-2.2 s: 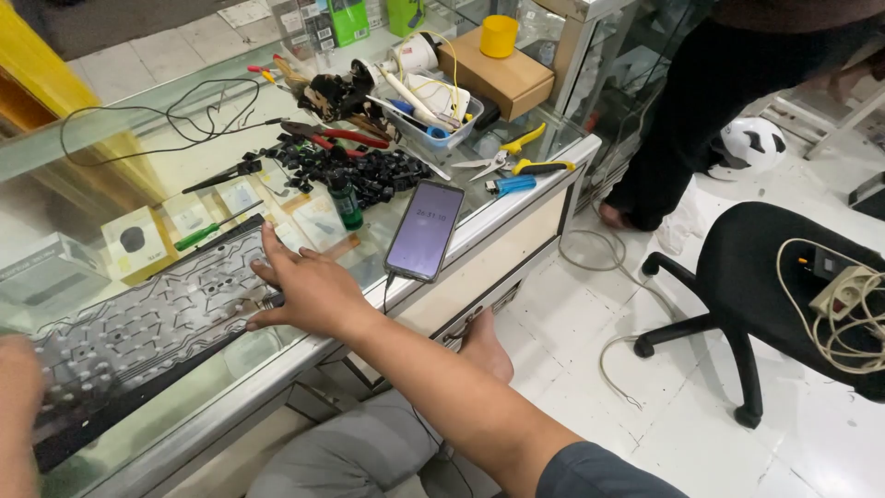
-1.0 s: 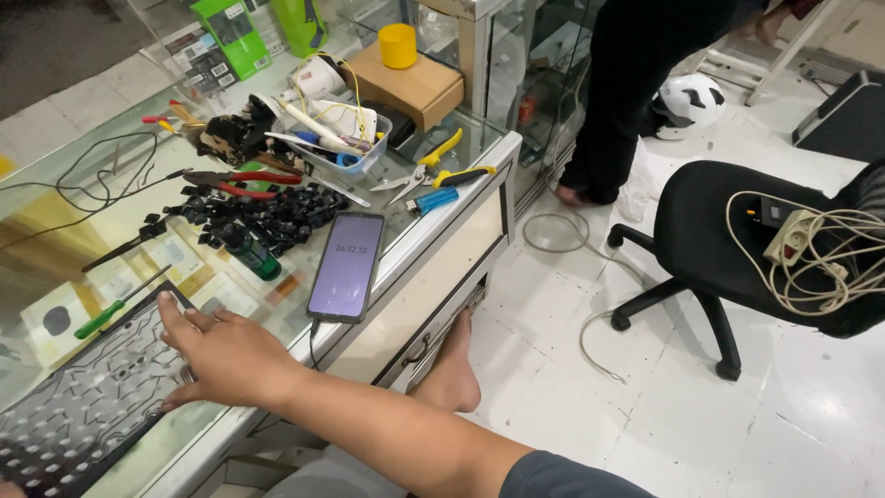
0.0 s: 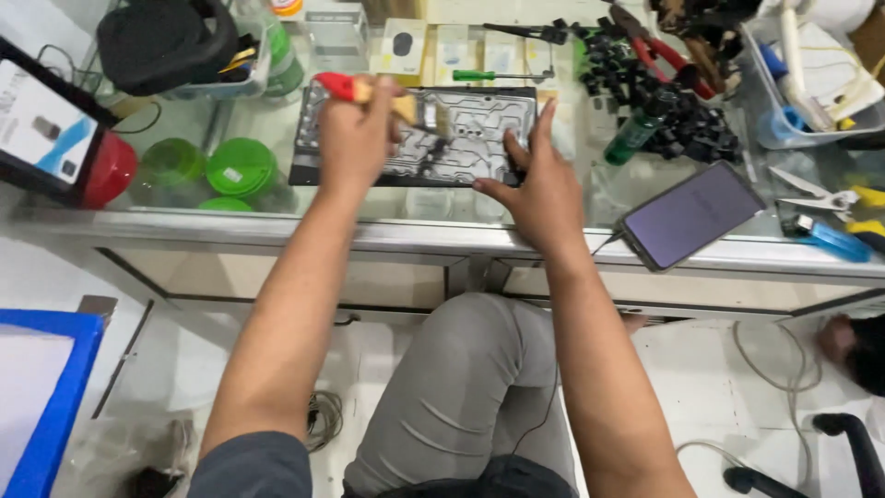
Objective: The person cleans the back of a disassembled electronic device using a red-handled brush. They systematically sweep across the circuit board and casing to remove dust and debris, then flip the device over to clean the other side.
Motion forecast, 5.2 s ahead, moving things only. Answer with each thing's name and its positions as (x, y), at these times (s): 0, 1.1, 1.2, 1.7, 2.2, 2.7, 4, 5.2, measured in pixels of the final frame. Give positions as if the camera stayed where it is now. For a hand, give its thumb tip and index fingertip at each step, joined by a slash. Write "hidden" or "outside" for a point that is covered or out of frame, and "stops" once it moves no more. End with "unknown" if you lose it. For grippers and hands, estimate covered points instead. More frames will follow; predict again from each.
red-handled paintbrush: (384, 101) (350, 125) (302, 116) (311, 97) (296, 77) (291, 28) (316, 57) (481, 74)
left hand: (384, 82)/(405, 97) (364, 115)/(366, 131) (313, 106)/(308, 134) (307, 92)/(303, 115) (301, 72)/(297, 86) (278, 58)/(275, 48) (317, 38)/(307, 67) (493, 71)/(487, 96)

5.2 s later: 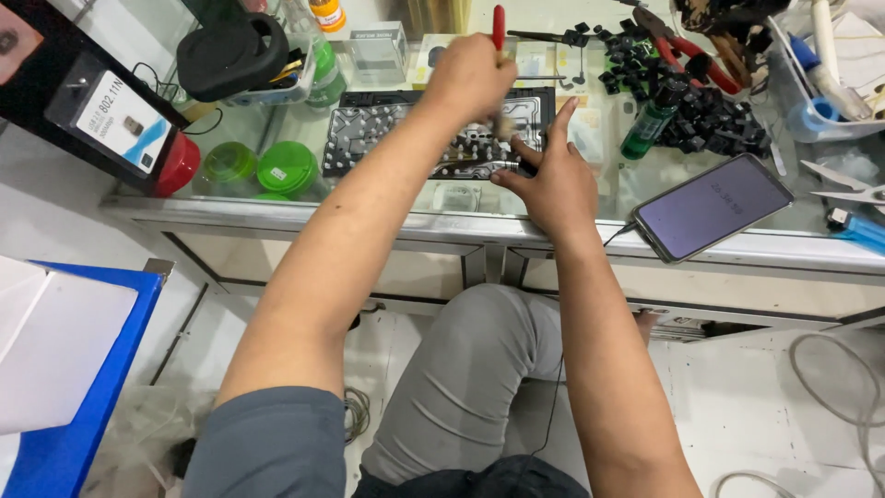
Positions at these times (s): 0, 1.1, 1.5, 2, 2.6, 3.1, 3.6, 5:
red-handled paintbrush: (499, 72) (477, 66) (424, 100) (370, 120) (295, 72) (332, 78) (488, 33) (334, 136)
left hand: (511, 68)/(505, 93) (476, 86)/(462, 96) (437, 104)/(424, 131) (382, 119)/(375, 145) (301, 90)/(292, 106) (332, 94)/(327, 105) (496, 39)/(482, 80) (359, 177)/(352, 139)
right hand: (490, 172)/(574, 97) (491, 167)/(599, 94) (490, 167)/(594, 94) (491, 166)/(590, 96) (491, 165)/(587, 95) (492, 166)/(587, 96) (496, 167)/(595, 96) (507, 168)/(541, 95)

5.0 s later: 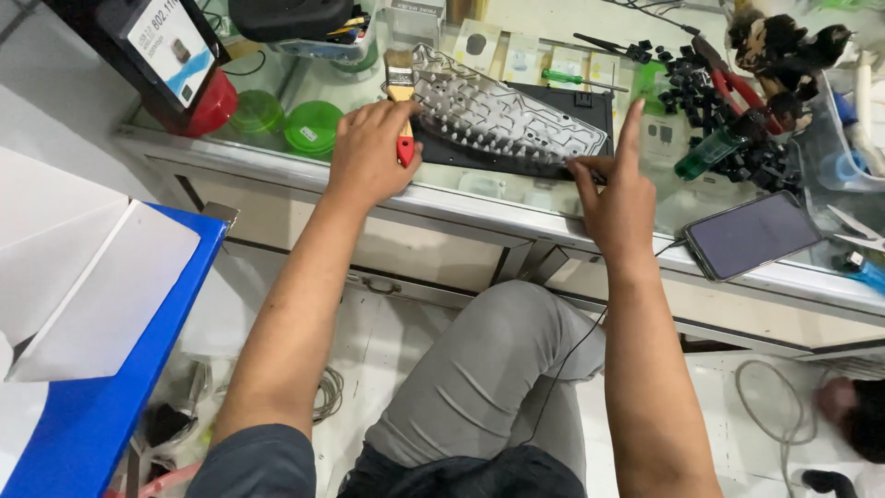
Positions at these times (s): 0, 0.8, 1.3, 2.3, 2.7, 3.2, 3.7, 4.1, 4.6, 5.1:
red-handled paintbrush: (401, 102) (366, 64) (407, 118) (407, 96) (408, 99) (407, 99) (406, 101) (392, 95) (380, 91) (378, 92)
keyboard membrane circuit sheet: (505, 116) (497, 135) (511, 123) (493, 123) stops
small green bottle: (712, 149) (712, 149) (712, 149) (710, 152) (631, 113) (614, 133) (551, 125) (548, 125) (518, 113) (514, 111)
left hand: (417, 150)/(419, 109) (389, 77)/(386, 56) (420, 148)/(423, 128) (427, 127)/(424, 95) (430, 130)/(426, 98) (427, 133)/(423, 99) (427, 130)/(420, 98) (415, 114)/(409, 87) (401, 110)/(396, 82) (392, 119)/(393, 84)
right hand: (577, 168)/(642, 102) (612, 100)/(677, 41) (627, 101)/(672, 61) (697, 151)/(740, 130) (621, 134)/(642, 100) (604, 149)/(615, 117) (542, 139)/(545, 105) (543, 141)/(544, 111) (520, 126)/(519, 96) (504, 131)/(506, 95)

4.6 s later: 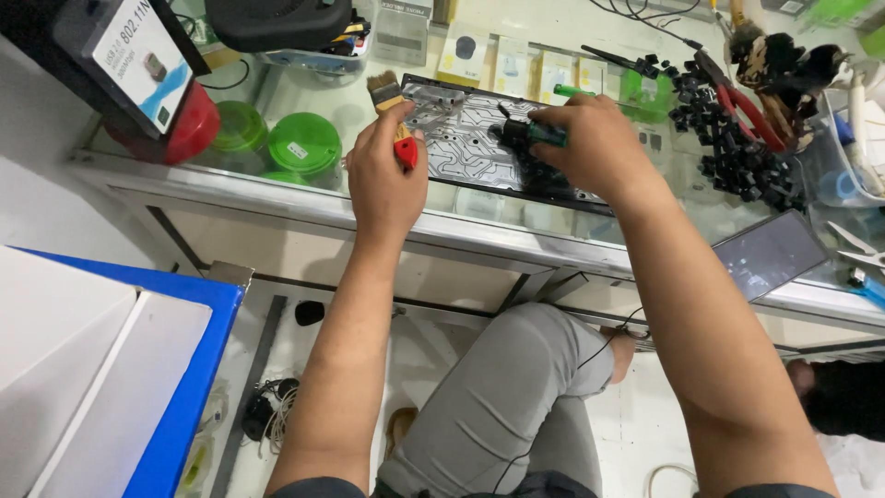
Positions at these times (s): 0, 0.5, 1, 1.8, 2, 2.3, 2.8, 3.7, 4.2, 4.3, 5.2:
red-handled paintbrush: (394, 116) (393, 117) (384, 116) (378, 116) (380, 118) (384, 128) (383, 135) (590, 84) (602, 112) (596, 97) (604, 122)
small green bottle: (536, 136) (541, 138) (516, 148) (484, 116) (538, 97) (696, 90) (684, 119) stops
left hand: (418, 137)/(413, 107) (407, 146)/(409, 109) (396, 147)/(403, 108) (393, 151)/(399, 107) (399, 138)/(402, 111) (404, 126)/(409, 124) (391, 127)/(390, 131) (601, 78)/(603, 97) (615, 111)/(612, 126) (606, 96)/(601, 115) (627, 121)/(617, 137)
right hand: (540, 149)/(537, 117) (531, 160)/(531, 120) (512, 167)/(508, 132) (478, 132)/(477, 100) (533, 103)/(528, 82) (694, 91)/(720, 76) (673, 118)/(707, 102) (609, 227)/(621, 202) (609, 227)/(619, 205) (608, 227)/(619, 205) (607, 227)/(645, 195)

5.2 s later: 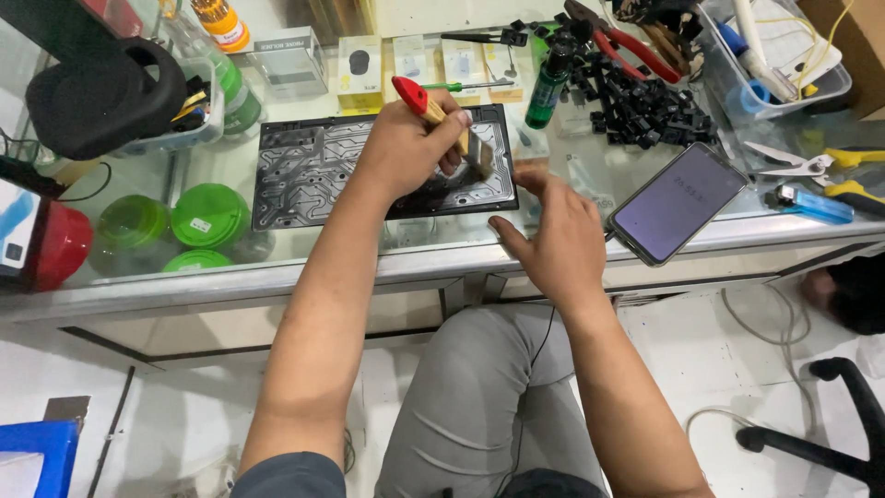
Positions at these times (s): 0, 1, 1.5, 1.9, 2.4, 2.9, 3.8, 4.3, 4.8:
red-handled paintbrush: (442, 125) (438, 133) (450, 138) (459, 142) (460, 133) (437, 129) (392, 101) (276, 155) (236, 192)
left hand: (465, 116)/(461, 135) (452, 127)/(456, 142) (469, 137)/(469, 143) (479, 135)/(476, 151) (476, 125)/(474, 140) (455, 123)/(454, 142) (411, 92)/(406, 100) (291, 155)/(296, 166) (254, 179)/(262, 203)
right hand: (495, 222)/(523, 180) (496, 221)/(506, 203) (498, 216)/(508, 201) (503, 220)/(512, 203) stops

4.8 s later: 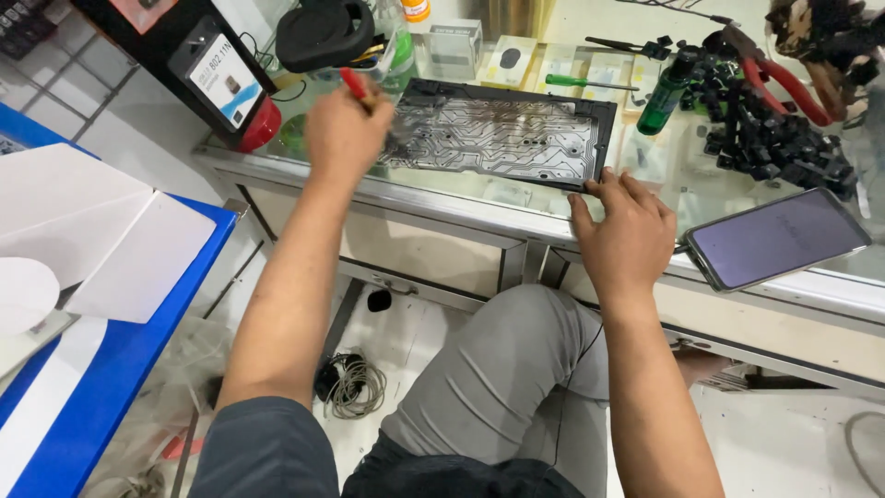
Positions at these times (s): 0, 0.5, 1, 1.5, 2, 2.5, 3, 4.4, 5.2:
red-handled paintbrush: (371, 105) (440, 129) (421, 123) (528, 132) (478, 118) (501, 109) (519, 98) (524, 125) (417, 110)
left hand: (386, 100)/(385, 120) (455, 122)/(458, 127) (431, 123)/(433, 127) (543, 134)/(545, 138) (495, 109)/(498, 91) (518, 147)/(519, 100) (540, 98)/(554, 81) (532, 127)/(543, 129) (430, 107)/(440, 108)
right hand: (578, 198)/(589, 189) (579, 198)/(590, 189) (579, 196)/(589, 187) (579, 197)/(590, 187) (577, 199)/(614, 164) (575, 202)/(620, 160) (582, 198)/(583, 174) (587, 202)/(577, 184) (589, 204)/(578, 186)

